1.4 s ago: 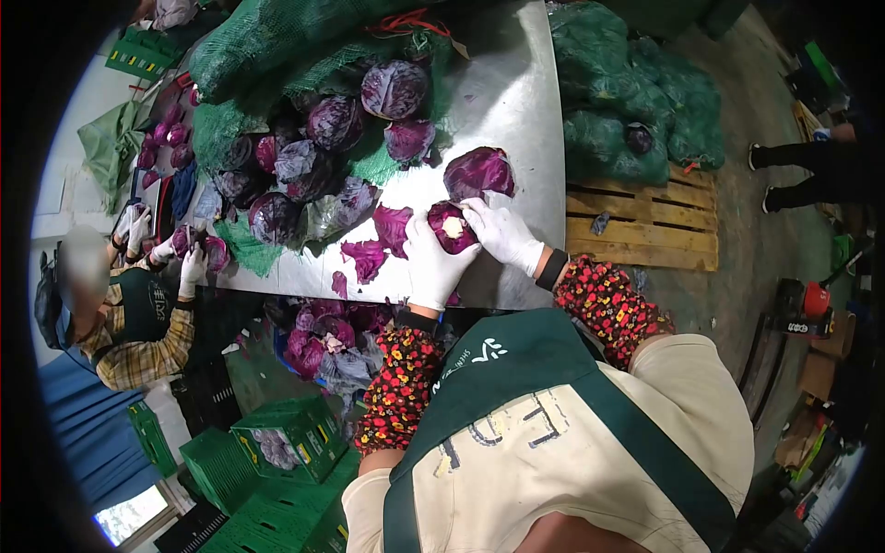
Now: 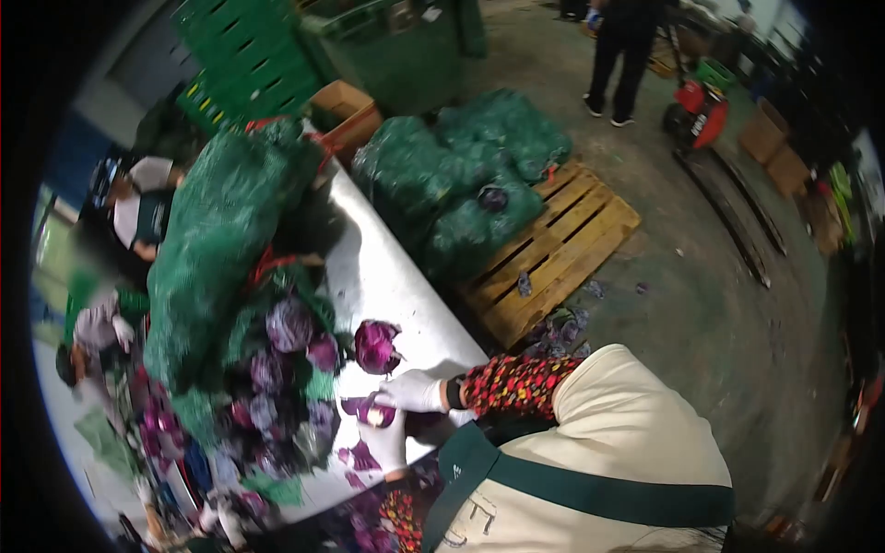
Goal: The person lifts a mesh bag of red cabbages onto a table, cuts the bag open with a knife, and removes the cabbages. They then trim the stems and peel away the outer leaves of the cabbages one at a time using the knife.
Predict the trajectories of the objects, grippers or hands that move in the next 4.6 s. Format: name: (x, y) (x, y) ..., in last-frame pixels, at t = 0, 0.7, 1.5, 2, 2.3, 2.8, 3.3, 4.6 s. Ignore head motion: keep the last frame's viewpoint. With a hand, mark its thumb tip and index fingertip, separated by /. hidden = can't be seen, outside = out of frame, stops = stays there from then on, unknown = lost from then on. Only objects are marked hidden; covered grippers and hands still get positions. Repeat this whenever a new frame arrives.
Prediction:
red cabbage: (378, 411) (379, 428) (373, 416) (380, 405) (385, 400) (397, 415) (392, 409) (334, 459)
left hand: (400, 408)/(367, 409) (382, 422)/(361, 423) (396, 416)/(356, 408) (404, 411)/(358, 395) (413, 414)/(352, 393) (417, 429)/(365, 420) (414, 426)/(365, 410) (349, 464)/(305, 462)
right hand: (384, 406)/(386, 399) (393, 412)/(384, 394) (385, 413)/(384, 396) (385, 392)/(385, 387) (383, 367)/(384, 367) (372, 423)/(364, 405) (372, 397)/(377, 394) (381, 414)/(375, 408)

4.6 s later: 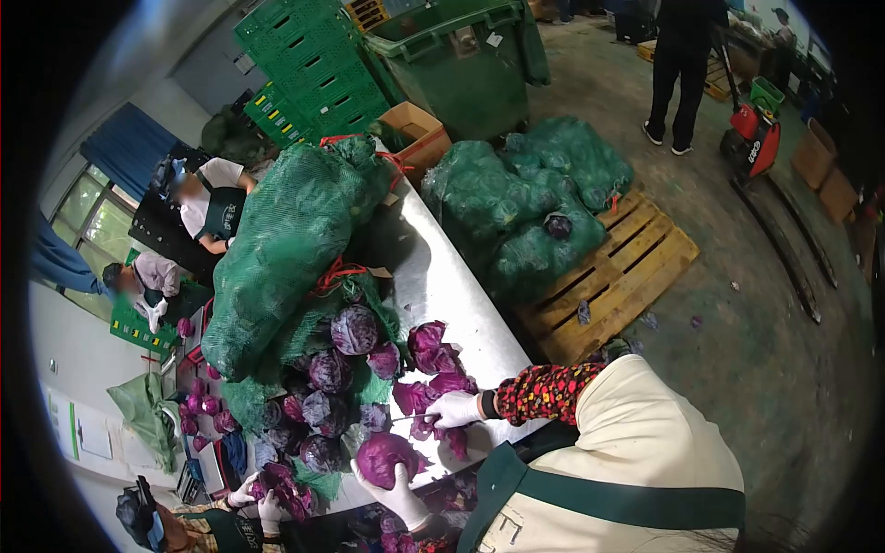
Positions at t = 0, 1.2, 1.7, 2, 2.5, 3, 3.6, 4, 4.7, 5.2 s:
red cabbage: (386, 459) (382, 465) (387, 458) (378, 466) (390, 462) (398, 462) (435, 435) (444, 429) (470, 417) (428, 445)
curved knife with wooden handle: (413, 416) (381, 435) (413, 381) (412, 419) (398, 400) (392, 414) (441, 392) (450, 387) (476, 379) (438, 410)
left hand: (400, 465)/(356, 459) (406, 466)/(349, 465) (388, 465)/(367, 453) (360, 490)/(366, 464) (377, 479)/(374, 462) (421, 470)/(420, 451) (453, 447)/(410, 429) (442, 436)/(426, 424) (458, 426)/(462, 414) (462, 456)/(393, 444)
right hand: (437, 422)/(431, 417) (389, 459)/(384, 436) (423, 401)/(427, 409) (420, 433)/(419, 418) (420, 432)/(414, 432) (398, 434)/(390, 427) (439, 406)/(448, 418) (448, 399)/(462, 418) (475, 388)/(476, 408) (437, 412)/(438, 432)

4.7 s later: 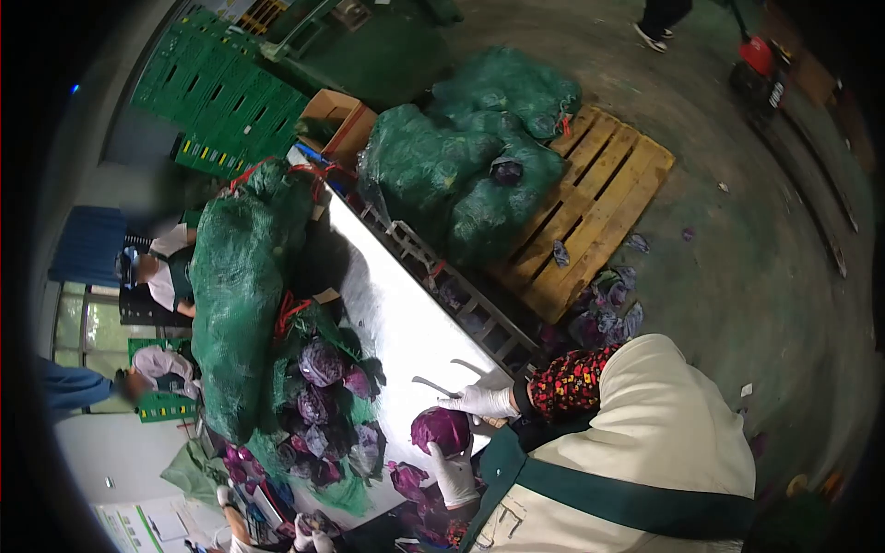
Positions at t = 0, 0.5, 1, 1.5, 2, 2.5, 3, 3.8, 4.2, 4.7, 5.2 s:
red cabbage: (441, 431) (408, 467) (383, 519) (376, 519) (353, 523) (347, 513) (334, 507) (259, 495) (262, 485) hidden hidden
curved knife with wooden handle: (440, 388) (409, 432) (377, 476) (387, 490) (342, 502) (326, 496) (227, 382) (368, 423) (371, 419) (394, 439) (393, 452)
left hand: (428, 447)/(436, 426) (440, 473)/(380, 472) (376, 545)/(377, 510) (391, 523)/(369, 507) (349, 543)/(350, 517) (342, 536)/(345, 504) (344, 504)/(327, 494) (256, 497)/(262, 505) (264, 490)/(259, 488) (279, 547)/(247, 524) outside/(253, 542)
right hand: (438, 401)/(450, 414) (407, 436)/(416, 451) (384, 493)/(397, 494) (397, 504)/(402, 502) (348, 518)/(345, 504) (342, 514)/(336, 507) (252, 404)/(257, 386) (376, 429)/(372, 416) (376, 424)/(373, 414) (400, 442)/(397, 434) (401, 457)/(395, 446)

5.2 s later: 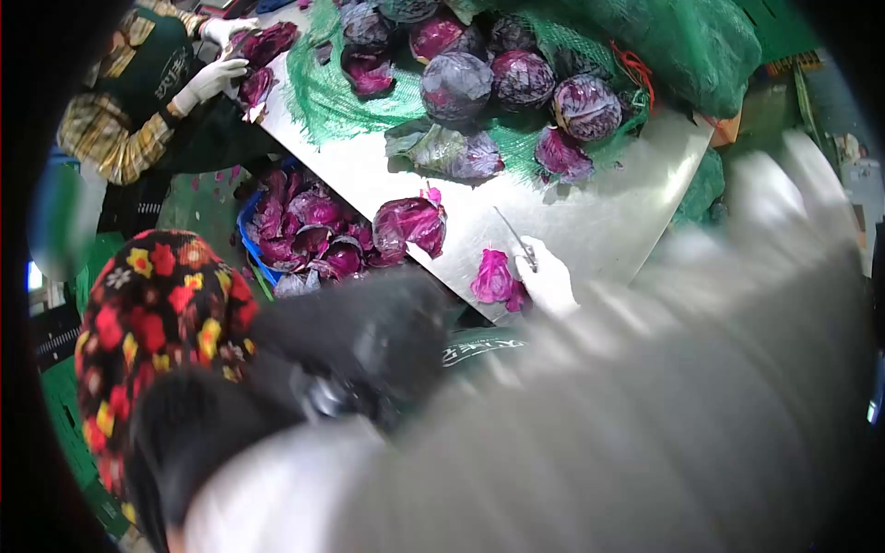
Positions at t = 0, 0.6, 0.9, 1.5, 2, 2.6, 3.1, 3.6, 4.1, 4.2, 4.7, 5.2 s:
curved knife with wooden handle: (517, 238) (583, 171) (561, 190) (502, 243) (512, 241) (496, 229) (478, 230) (492, 224) (514, 168) (510, 184) (528, 235) (516, 221)
red cabbage: (455, 87) (466, 77) (445, 90) (456, 237) (474, 235) (476, 232) (446, 233) (484, 232) (488, 228) (490, 229) stops
left hand: (647, 387)/(760, 298) (486, 98)/(457, 43) (457, 93)/(433, 55) (459, 271)/(446, 189) (479, 264)/(475, 192) (488, 256)/(479, 188) (444, 259)/(424, 187) (484, 254)/(480, 194) (491, 245)/(489, 191) (480, 251)/(465, 190) (498, 259)/(461, 198) (503, 255)/(494, 190)
right hand: (520, 255)/(524, 238) (575, 195)/(575, 185) (509, 277)/(518, 257) (480, 268)/(497, 247) (518, 273)/(526, 255) (513, 259)/(516, 253) (477, 263)/(485, 249) (508, 250)/(527, 213) (521, 195)/(519, 187) (521, 207)/(523, 198) (535, 264)/(535, 250) (524, 242)/(536, 217)

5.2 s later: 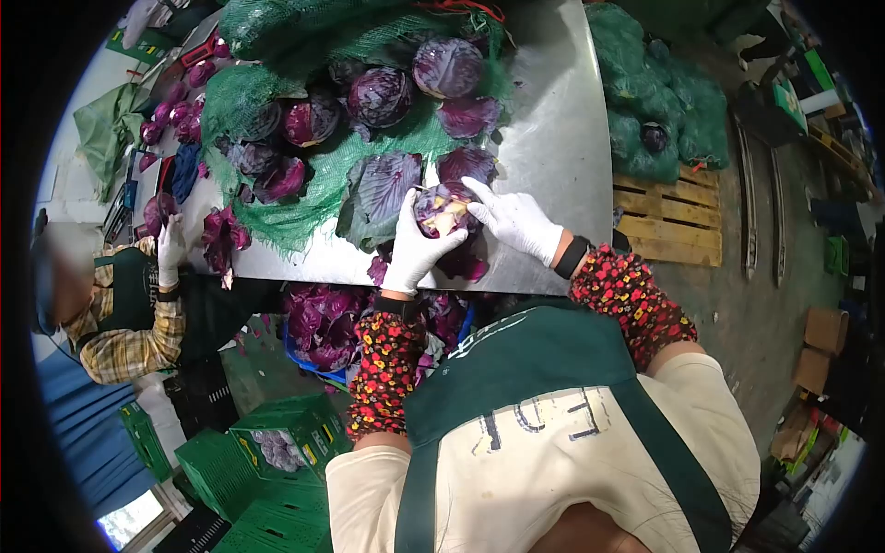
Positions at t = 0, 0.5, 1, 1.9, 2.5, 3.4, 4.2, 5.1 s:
curved knife with wooden handle: (454, 199) (434, 162) (461, 197) (458, 181) (455, 200) (471, 159) (454, 194) (490, 174)
red cabbage: (445, 216) (453, 201) (451, 219) (456, 205) (451, 209) (459, 227) (458, 236) (471, 219)
left hand: (463, 234)/(421, 190) (468, 219)/(439, 175) (471, 251)/(427, 194) (478, 223)/(436, 180) (475, 232)/(430, 188) (484, 259)/(428, 208) (464, 269)/(432, 210) (467, 253)/(479, 188)
right hand: (470, 211)/(470, 183) (455, 165)/(460, 159) (479, 208)/(482, 172) (478, 198)/(478, 183) (471, 210)/(474, 178) (483, 172)/(488, 167) (474, 212)/(472, 196) (496, 193)/(495, 188)

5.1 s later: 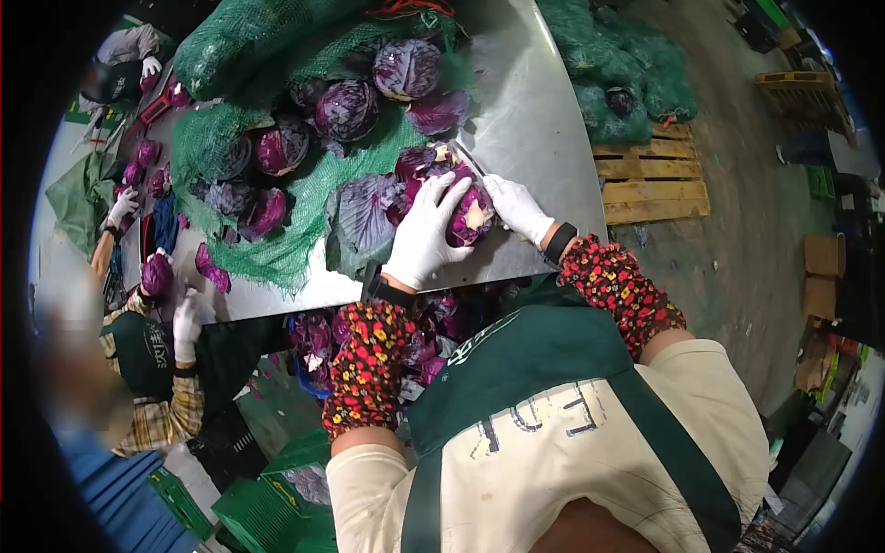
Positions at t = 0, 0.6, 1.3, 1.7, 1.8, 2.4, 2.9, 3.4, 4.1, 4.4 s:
curved knife with wooden handle: (472, 165) (464, 180) (471, 152) (469, 176) (470, 177) (483, 191) (463, 191) (547, 174) (477, 175) (488, 198)
red cabbage: (463, 212) (457, 197) (465, 213) (453, 228) (451, 219) (451, 223) (456, 218) (445, 218) (444, 228) (451, 221)
left hand: (466, 246)/(465, 179) (479, 225)/(446, 170) (494, 236)/(444, 197) (479, 257)/(425, 208) (479, 250)/(424, 202) (478, 240)/(413, 211) (481, 236)/(425, 199) (471, 232)/(413, 203) (467, 247)/(405, 220) (476, 245)/(417, 208)
right hand: (482, 181)/(479, 178) (486, 202)/(489, 175) (489, 173)/(486, 163) (482, 188)/(492, 165) (484, 203)/(494, 172) (484, 214)/(485, 203) (480, 220)/(480, 200) (541, 197)/(539, 190) (486, 199)/(491, 191) (477, 216)/(476, 204)

